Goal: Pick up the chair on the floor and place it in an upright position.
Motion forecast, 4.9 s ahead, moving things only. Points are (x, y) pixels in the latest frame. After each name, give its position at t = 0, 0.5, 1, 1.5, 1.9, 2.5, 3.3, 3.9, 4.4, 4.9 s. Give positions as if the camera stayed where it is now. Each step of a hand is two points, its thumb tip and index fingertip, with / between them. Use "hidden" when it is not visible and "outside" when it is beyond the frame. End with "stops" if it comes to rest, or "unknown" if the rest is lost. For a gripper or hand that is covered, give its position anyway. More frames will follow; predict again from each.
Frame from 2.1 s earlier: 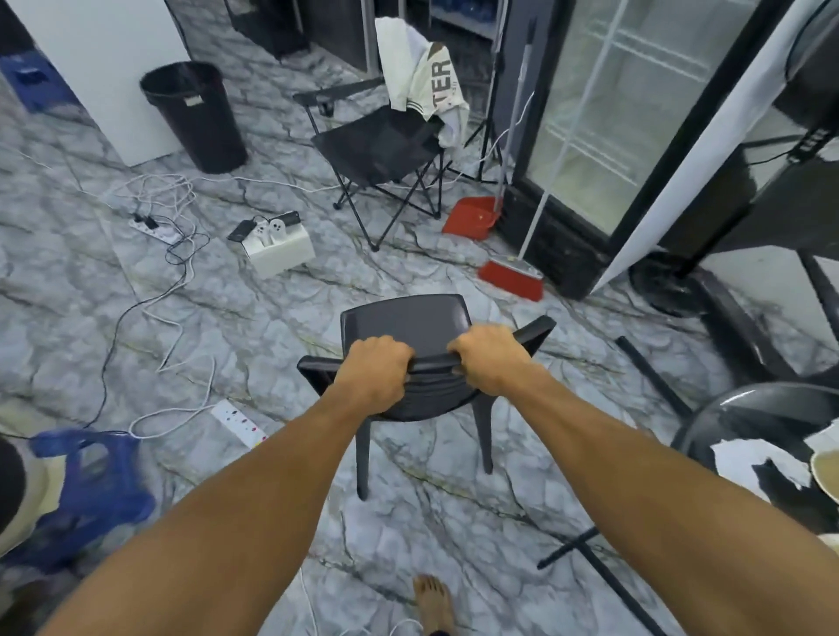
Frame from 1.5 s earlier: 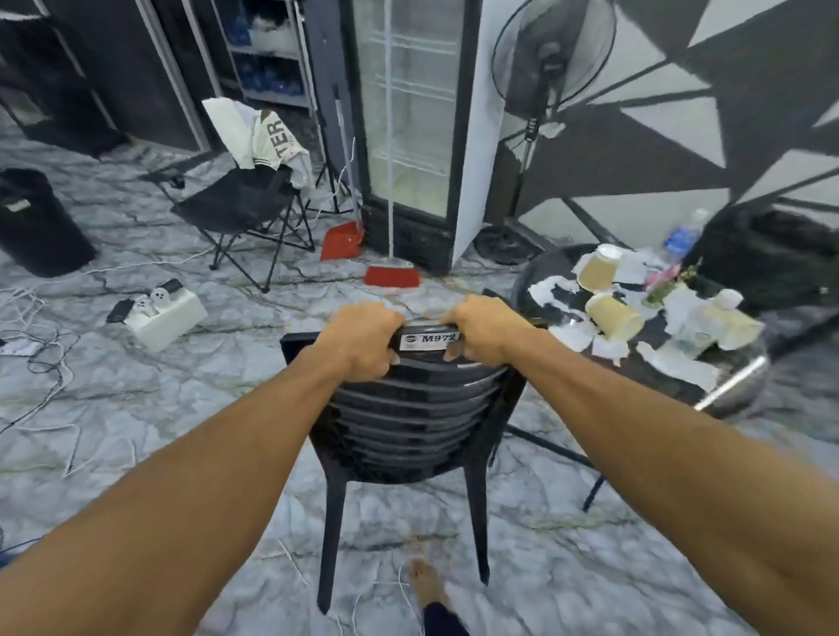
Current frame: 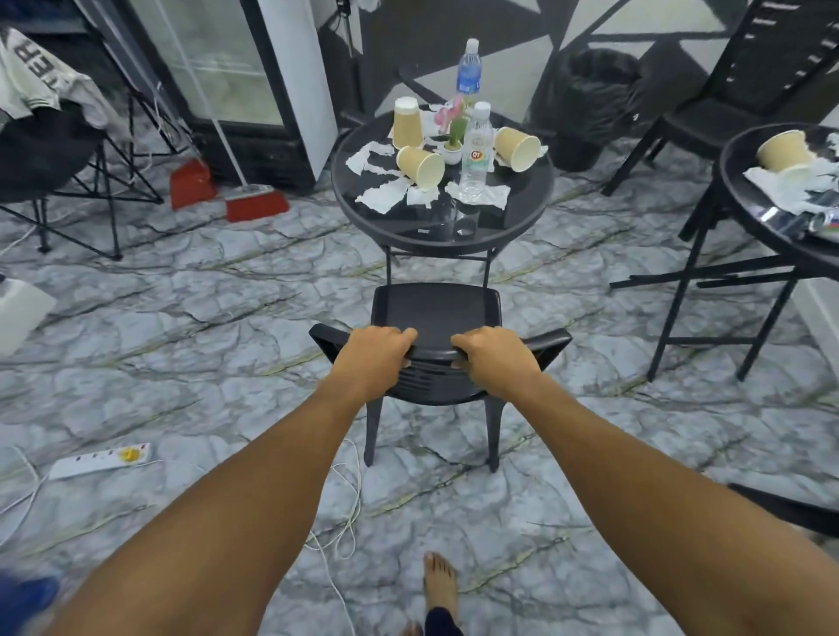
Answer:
black plastic chair: (435, 357) (435, 360) (484, 156) stops
black plastic chair: (534, 145) (534, 145) (534, 145) (534, 145) (534, 145) (534, 145) (534, 145) (447, 160) (445, 128) (439, 83)
left hand: (408, 349)/(403, 340) (461, 374)/(450, 322) (696, 345)/(696, 303) (770, 249)/(757, 222) (706, 135)/(694, 120) (621, 42)/(610, 35) (488, 66)/(469, 67) (456, 133)/(442, 113) (442, 99)/(430, 87) (500, 29)/(465, 30)
right hand: (454, 355)/(463, 352) (506, 374)/(495, 344) (768, 360)/(759, 324) (825, 264)/(810, 240) (755, 141)/(745, 126) (653, 39)/(639, 34) (502, 61)/(495, 53) (495, 128)/(485, 116) (506, 86)/(489, 74) (473, 37)/(460, 40)

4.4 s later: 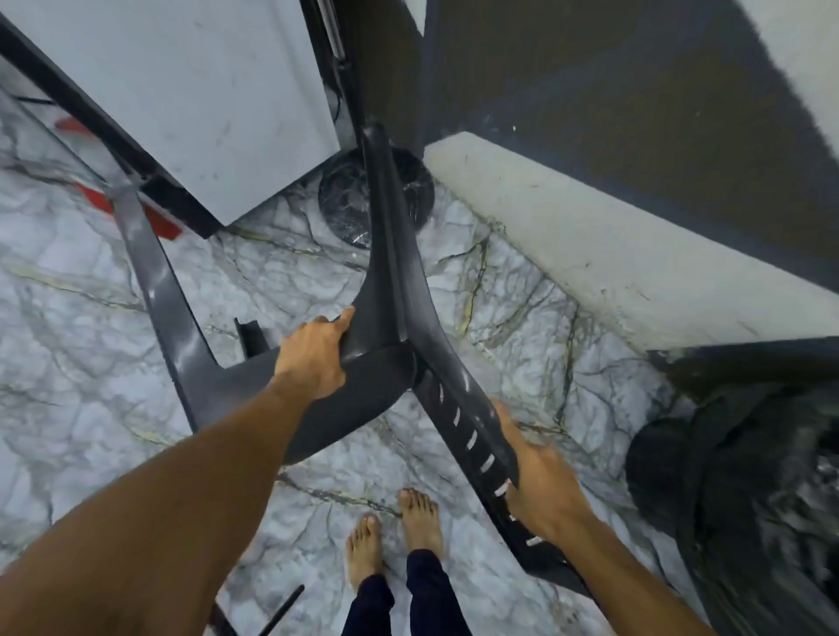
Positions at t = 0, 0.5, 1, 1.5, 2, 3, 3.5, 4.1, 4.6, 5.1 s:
black plastic chair: (387, 361) (283, 377) (154, 424) (121, 406) (101, 388) (197, 519) (225, 464) (249, 481) (249, 485) (260, 454)
left hand: (330, 369)/(347, 303) (442, 545)/(352, 380) outside outside/(318, 613) outside (161, 560)/(129, 563) (268, 442)/(252, 435) (303, 461)/(282, 476) (307, 360)/(306, 423) unknown
right hand: (506, 480)/(504, 395) (363, 424)/(363, 355) (145, 447)/(80, 473) (36, 370)/(66, 300) outside (8, 214)/outside (132, 163)/(148, 216) (135, 207)/(147, 234) (192, 199)/(189, 233) unknown

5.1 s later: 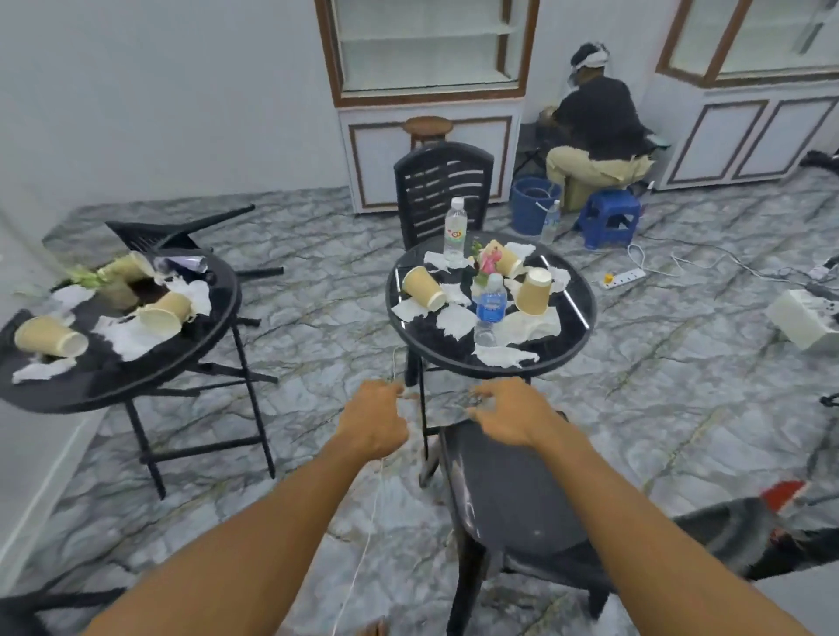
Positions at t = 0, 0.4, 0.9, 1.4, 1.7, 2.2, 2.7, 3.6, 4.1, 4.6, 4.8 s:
black plastic chair: (170, 243) (170, 243) (170, 243) (170, 243) (170, 243) (170, 243) (170, 243) (175, 235) (164, 225) (136, 199) (150, 189)
left hand: (399, 415)/(401, 387) (301, 326)/(301, 304) (263, 249)/(264, 239) (253, 183)/(249, 176) (235, 172)/(232, 169) (201, 160)/(197, 162) (164, 180)/(156, 183) (174, 238)/(166, 242) (162, 229)/(155, 231) (153, 210)/(146, 209) (151, 172)/(131, 180)
right hand: (467, 408)/(467, 393) (342, 301)/(346, 294) (287, 229)/(289, 223) (272, 173)/(273, 171) (257, 160)/(256, 160) (217, 146)/(212, 147) (175, 162)/(173, 166) (179, 224)/(163, 224) (164, 218)/(160, 218) (147, 190)/(142, 190) (152, 182)/(148, 181)

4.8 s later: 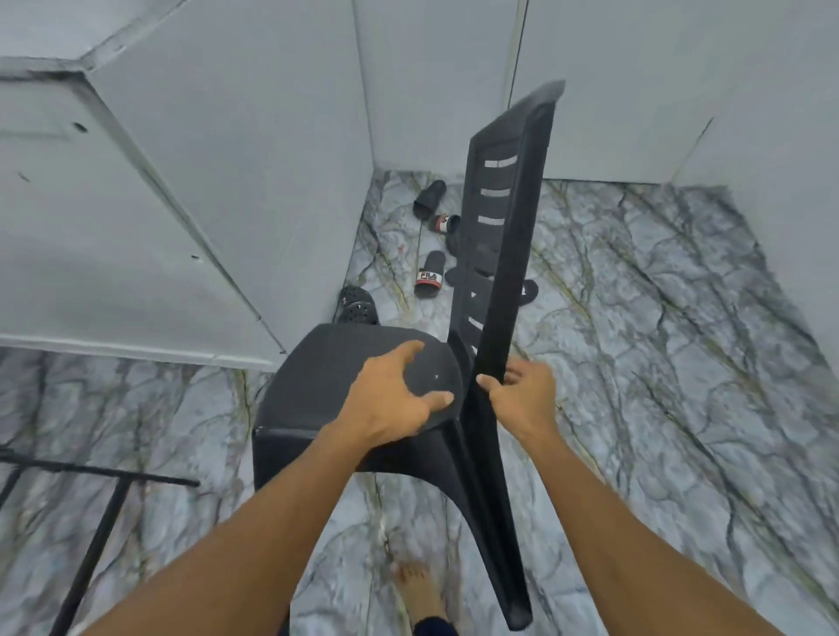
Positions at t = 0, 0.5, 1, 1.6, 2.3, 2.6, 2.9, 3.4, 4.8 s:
black plastic chair: (433, 387) (458, 463) (455, 511) outside (53, 630) (60, 626) (63, 631) outside outside
left hand: (454, 395)/(424, 340) (613, 320)/(605, 312) (565, 614)/(596, 542) outside outside outside outside outside unknown
right hand: (481, 380)/(482, 369) (592, 426)/(588, 421) (593, 359)/(563, 340) outside (49, 560)/(4, 548) outside (29, 583)/(28, 558) outside unknown

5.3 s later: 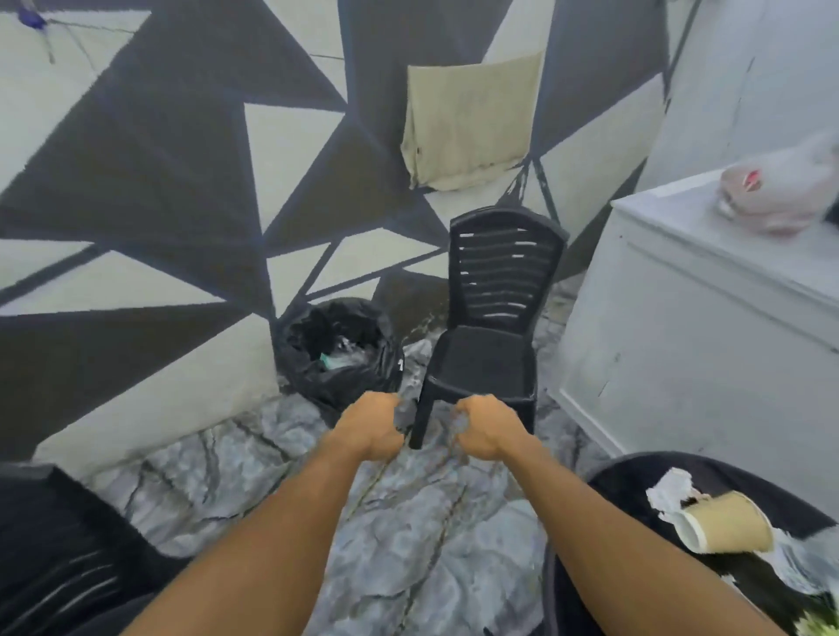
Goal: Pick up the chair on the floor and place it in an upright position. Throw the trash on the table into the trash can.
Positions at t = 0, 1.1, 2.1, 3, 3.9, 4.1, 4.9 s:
black plastic chair: (492, 321) (492, 321) (471, 330) (487, 397) (465, 387) (532, 435) (532, 435)
left hand: (395, 433)/(397, 411) (471, 226)/(475, 203) (506, 233)/(549, 224) (504, 309)/(522, 296) (428, 305)/(467, 320) (437, 338)/(470, 345) outside
right hand: (461, 431)/(457, 414) (476, 225)/(490, 220) (467, 239)/(473, 244) (470, 326)/(461, 323) (426, 303)/(446, 327) (427, 358)/(424, 369) outside

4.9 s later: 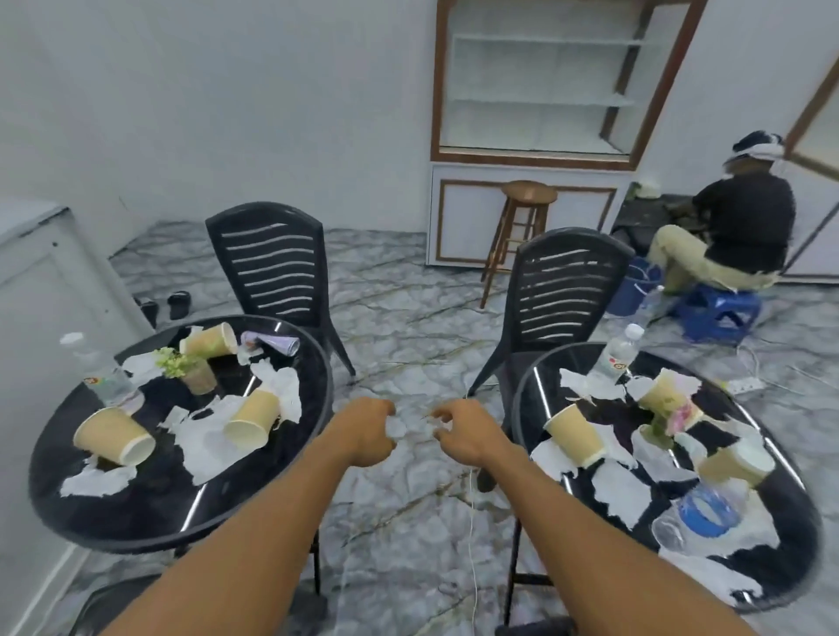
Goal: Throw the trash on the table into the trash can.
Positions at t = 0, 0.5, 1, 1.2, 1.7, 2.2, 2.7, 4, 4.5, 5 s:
brown paper cup: (253, 418) (253, 418) (253, 418) (262, 413) (265, 405) (207, 448) outside hidden hidden hidden
colorful drink can: (270, 344) (270, 344) (270, 344) (255, 341) (256, 345) (220, 387) outside hidden hidden hidden
left hand: (394, 436)/(390, 402) (278, 358)/(275, 350) (264, 388)/(233, 386) (272, 388)/(245, 392) (269, 396)/(249, 394) (225, 444)/(187, 448) outside unknown
right hand: (434, 428)/(434, 410) (309, 346)/(304, 340) (255, 344)/(256, 333) (264, 346)/(255, 328) (280, 338)/(265, 334) (246, 384)/(224, 381) outside unknown

